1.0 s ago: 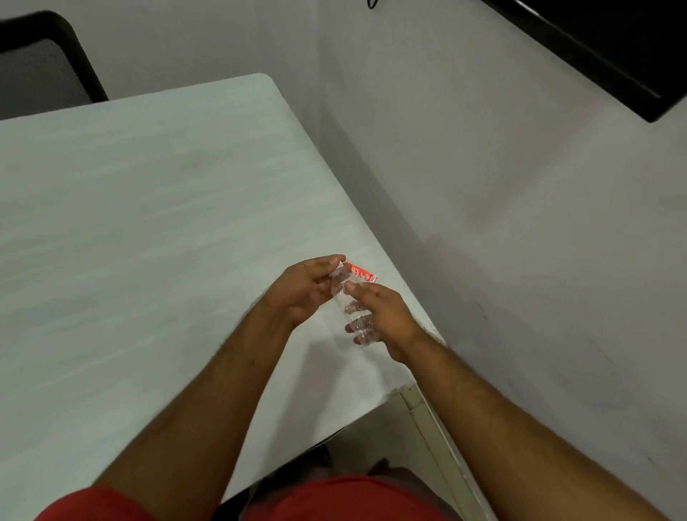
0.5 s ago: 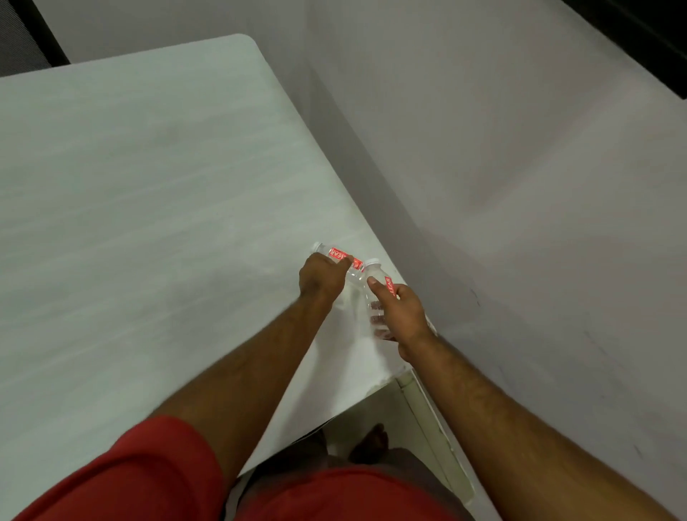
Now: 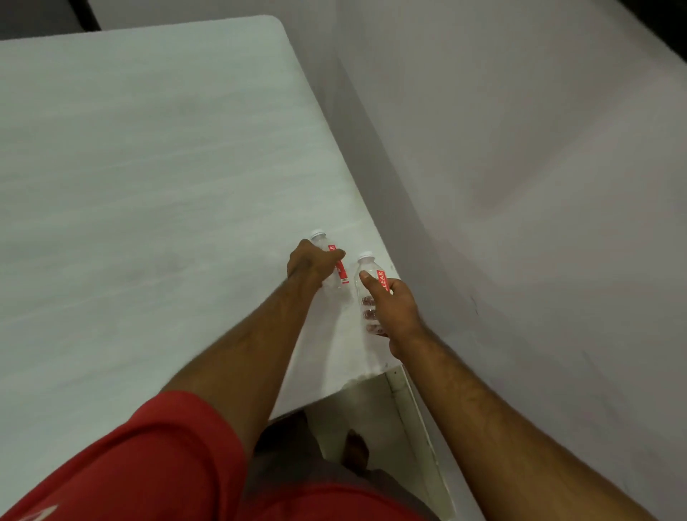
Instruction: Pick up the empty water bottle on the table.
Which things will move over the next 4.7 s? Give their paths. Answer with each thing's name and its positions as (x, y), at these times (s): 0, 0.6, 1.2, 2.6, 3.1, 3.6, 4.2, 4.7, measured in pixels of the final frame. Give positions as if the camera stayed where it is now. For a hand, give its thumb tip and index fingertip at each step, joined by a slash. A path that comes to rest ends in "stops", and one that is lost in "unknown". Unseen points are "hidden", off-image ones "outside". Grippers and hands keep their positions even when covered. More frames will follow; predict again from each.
clear plastic bottle with red label: (375, 292) (248, 389) outside hidden hidden hidden hidden hidden
clear plastic bottle with red label: (332, 261) (169, 462) hidden hidden hidden hidden hidden hidden
left hand: (345, 249)/(319, 253) (182, 421)/(176, 404) unknown
right hand: (366, 272)/(372, 281) (241, 375)/(244, 365) outside unknown

